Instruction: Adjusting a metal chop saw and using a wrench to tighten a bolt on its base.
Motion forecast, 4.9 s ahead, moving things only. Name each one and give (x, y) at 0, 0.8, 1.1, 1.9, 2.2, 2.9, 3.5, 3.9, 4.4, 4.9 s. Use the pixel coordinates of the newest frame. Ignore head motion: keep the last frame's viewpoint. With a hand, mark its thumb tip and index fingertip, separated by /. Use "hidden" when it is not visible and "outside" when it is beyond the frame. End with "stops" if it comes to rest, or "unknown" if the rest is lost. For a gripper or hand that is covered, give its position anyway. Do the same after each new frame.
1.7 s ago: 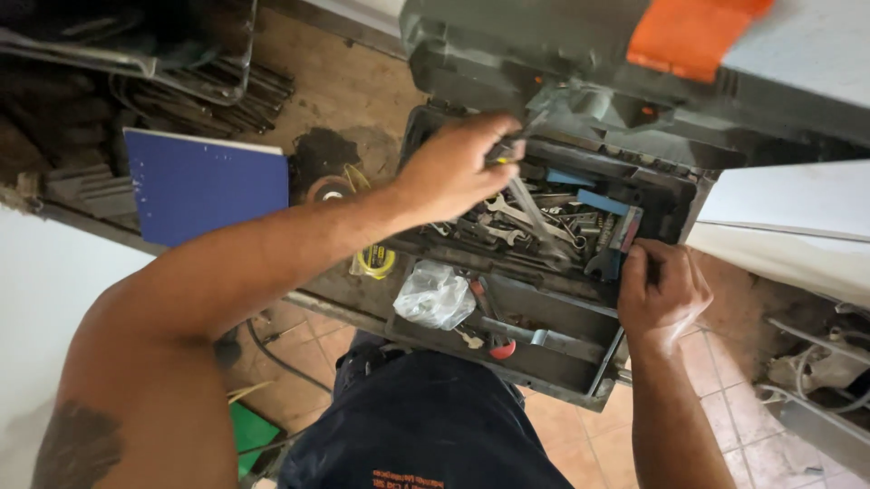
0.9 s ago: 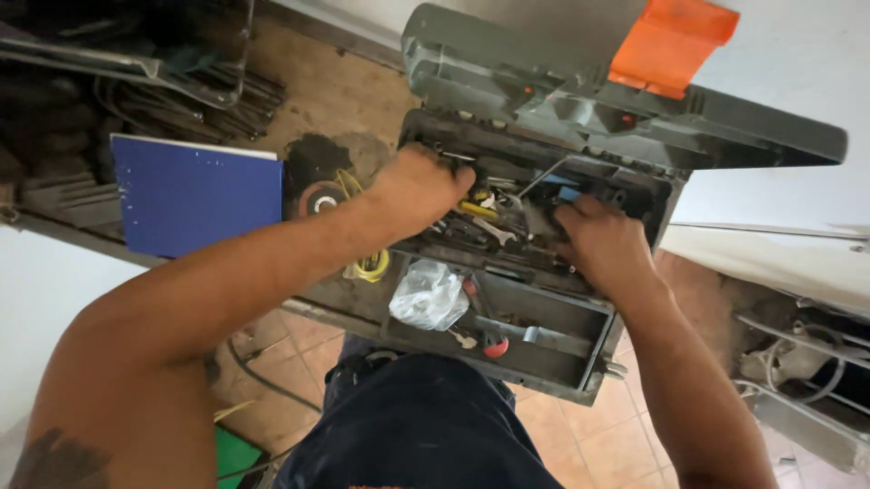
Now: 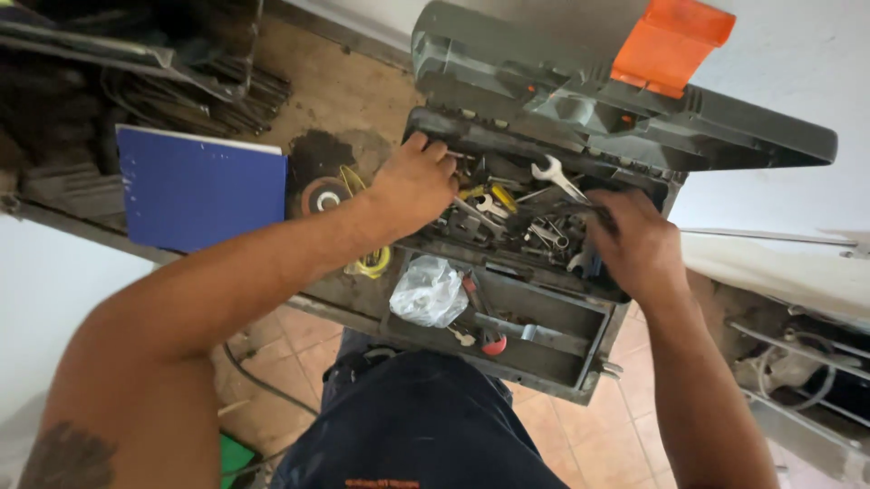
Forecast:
large silver combination wrench: hidden hidden hidden (532, 237) (619, 236) (617, 259) (633, 212) (674, 342) outside outside
small silver combination wrench: (469, 212) (372, 169) (404, 166) (428, 164) (435, 161) (436, 166) (369, 167) (401, 195) outside outside
medium silver combination wrench: hidden hidden hidden hidden hidden (512, 201) (409, 158) (433, 179) outside outside
long silver open-jaw wrench: (574, 192) (540, 193) (594, 226) (567, 204) (567, 204) (567, 204) (567, 204) (567, 204) hidden hidden
yellow utility knife: (504, 198) (504, 198) (498, 222) hidden hidden hidden (628, 245) (628, 245) (628, 245) hidden
left hand: (458, 183)/(450, 179) (370, 147)/(371, 148) (393, 158)/(403, 147) (497, 196)/(483, 200) (496, 196)/(490, 198) (499, 213)/(500, 204) (391, 133)/(426, 130) (426, 142)/(472, 149) outside outside
right hand: (590, 224)/(587, 195) (528, 229)/(536, 217) (514, 244)/(526, 216) (527, 248)/(526, 232) (642, 236)/(636, 222) (619, 265)/(627, 257) (676, 227)/(682, 218) (712, 342)/(711, 349) outside outside

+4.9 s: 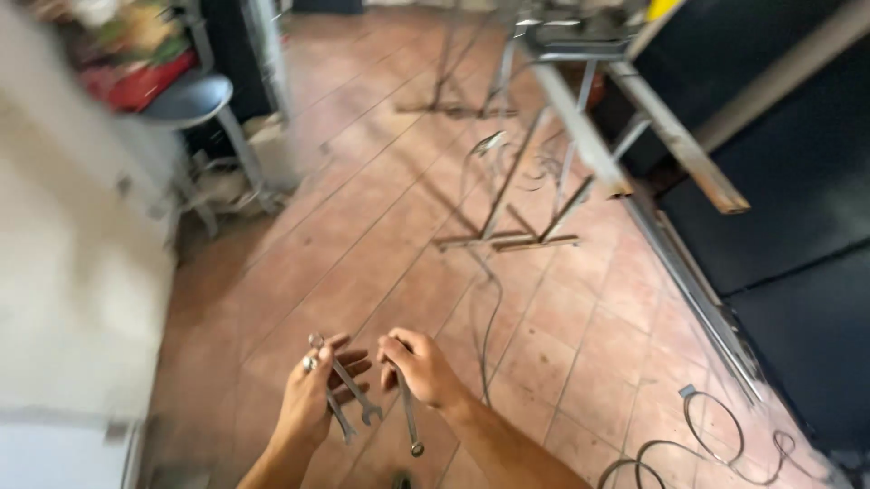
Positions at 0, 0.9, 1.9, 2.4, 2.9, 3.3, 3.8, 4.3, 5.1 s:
large silver combination wrench: (408, 405) (486, 81) (596, 5) (597, 24) (601, 14) (543, 3) (449, 67) (291, 190) hidden
small silver combination wrench: (330, 402) (451, 112) (527, 15) outside outside outside (447, 50) (319, 161) hidden
medium silver combination wrench: (345, 379) (479, 90) outside outside outside outside (444, 59) (311, 165) outside
left hand: (331, 344)/(350, 338) (483, 83)/(478, 116) outside outside outside outside (457, 52)/(459, 74) (295, 178)/(289, 177) outside
right hand: (379, 337)/(379, 361) (479, 78)/(481, 84) (594, 7)/(597, 6) (597, 23)/(598, 26) (595, 13)/(597, 18) outside/(548, 5) (460, 63)/(455, 69) (298, 188)/(297, 190) outside

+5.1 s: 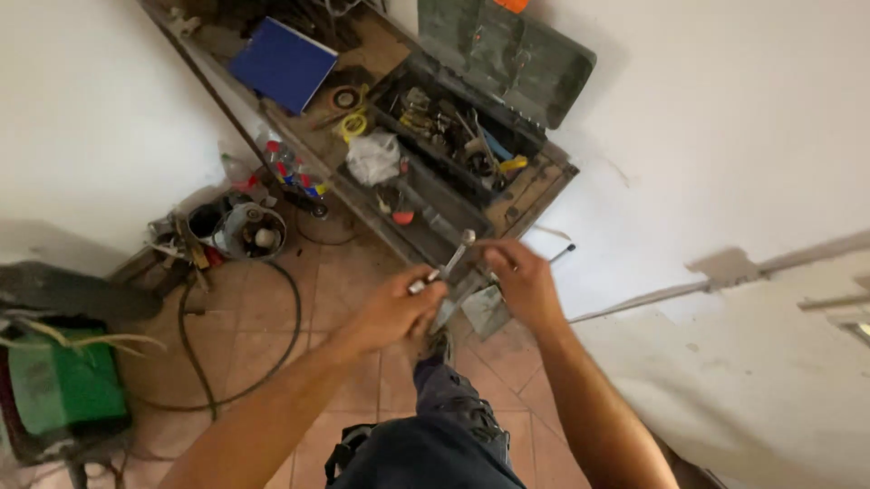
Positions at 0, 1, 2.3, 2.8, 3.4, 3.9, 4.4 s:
large silver combination wrench: hidden (525, 99) outside outside hidden hidden hidden
left hand: (445, 294)/(444, 290) (456, 101)/(469, 106) outside outside unknown
right hand: (485, 254)/(479, 250) (526, 102)/(545, 98) outside outside unknown

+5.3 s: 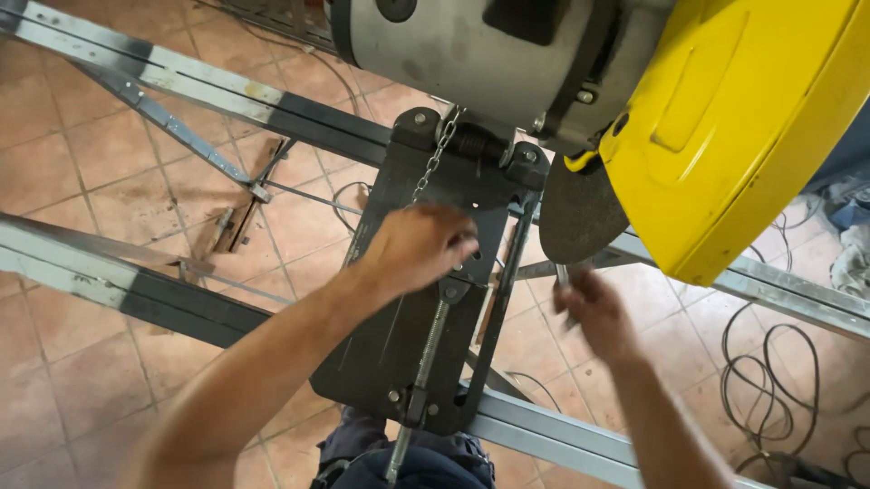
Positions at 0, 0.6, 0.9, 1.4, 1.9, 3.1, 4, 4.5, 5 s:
large silver combination wrench: (564, 288) (573, 270) (526, 238) (600, 352) outside (520, 288) (565, 337) outside outside
left hand: (474, 250)/(468, 236) (495, 253)/(495, 241) (457, 234)/(458, 230) (485, 330)/(506, 326) outside (441, 248)/(449, 246) (476, 279)/(495, 265) outside outside
right hand: (557, 290)/(560, 286) (557, 263)/(561, 263) (527, 238)/(537, 230) (597, 348)/(600, 342) outside (539, 295)/(547, 297) (577, 356)/(587, 348) outside outside

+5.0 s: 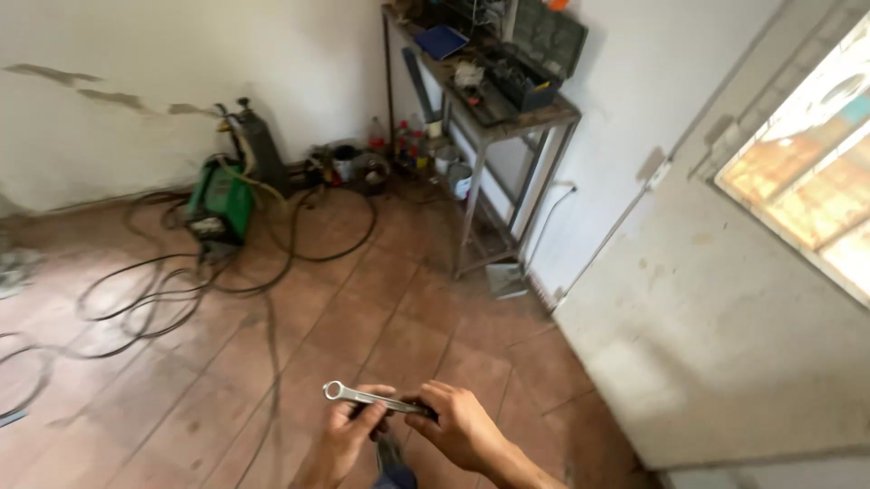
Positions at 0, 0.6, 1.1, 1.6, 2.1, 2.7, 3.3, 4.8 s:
large silver combination wrench: (381, 401) (444, 143) (469, 43) (515, 50) (520, 46) (510, 22) (513, 23) (508, 30)
left hand: (379, 404)/(391, 394) (439, 134)/(447, 141) (475, 38)/(481, 50) (510, 48)/(513, 50) (513, 45)/(517, 46) (509, 22)/(516, 23) (511, 22)/(518, 24) (508, 26)/(515, 37)
right hand: (407, 419)/(402, 405) (463, 163)/(465, 167) (477, 61)/(476, 69) (523, 59)/(526, 61) (550, 71)/(547, 74) (531, 73)/(536, 74) (523, 82)/(532, 79) (520, 73)/(522, 69)

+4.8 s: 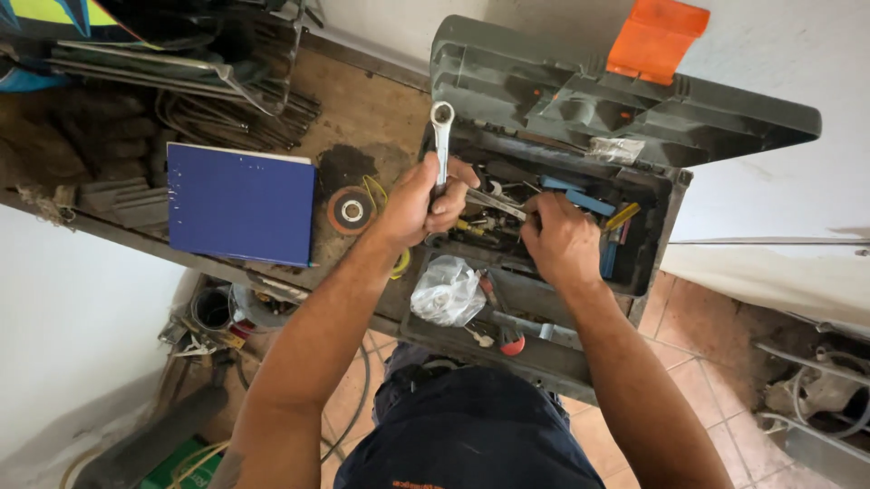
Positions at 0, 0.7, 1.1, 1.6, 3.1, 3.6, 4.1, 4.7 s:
large silver combination wrench: (439, 166) (431, 153) (430, 152) (440, 164) (508, 191) hidden hidden hidden
small silver combination wrench: (496, 202) (509, 194) (533, 193) (606, 224) (593, 244) (539, 299) outside (194, 460)
left hand: (430, 153)/(476, 176) (420, 142)/(454, 165) (420, 145)/(452, 168) (443, 161)/(474, 173) (460, 178)/(459, 175) (496, 367)/(490, 322) outside outside
right hand: (531, 219)/(531, 211) (550, 204)/(552, 193) (601, 205)/(600, 198) (646, 235)/(644, 225) (657, 224)/(658, 217) (584, 282)/(581, 271) outside (188, 483)/(198, 483)

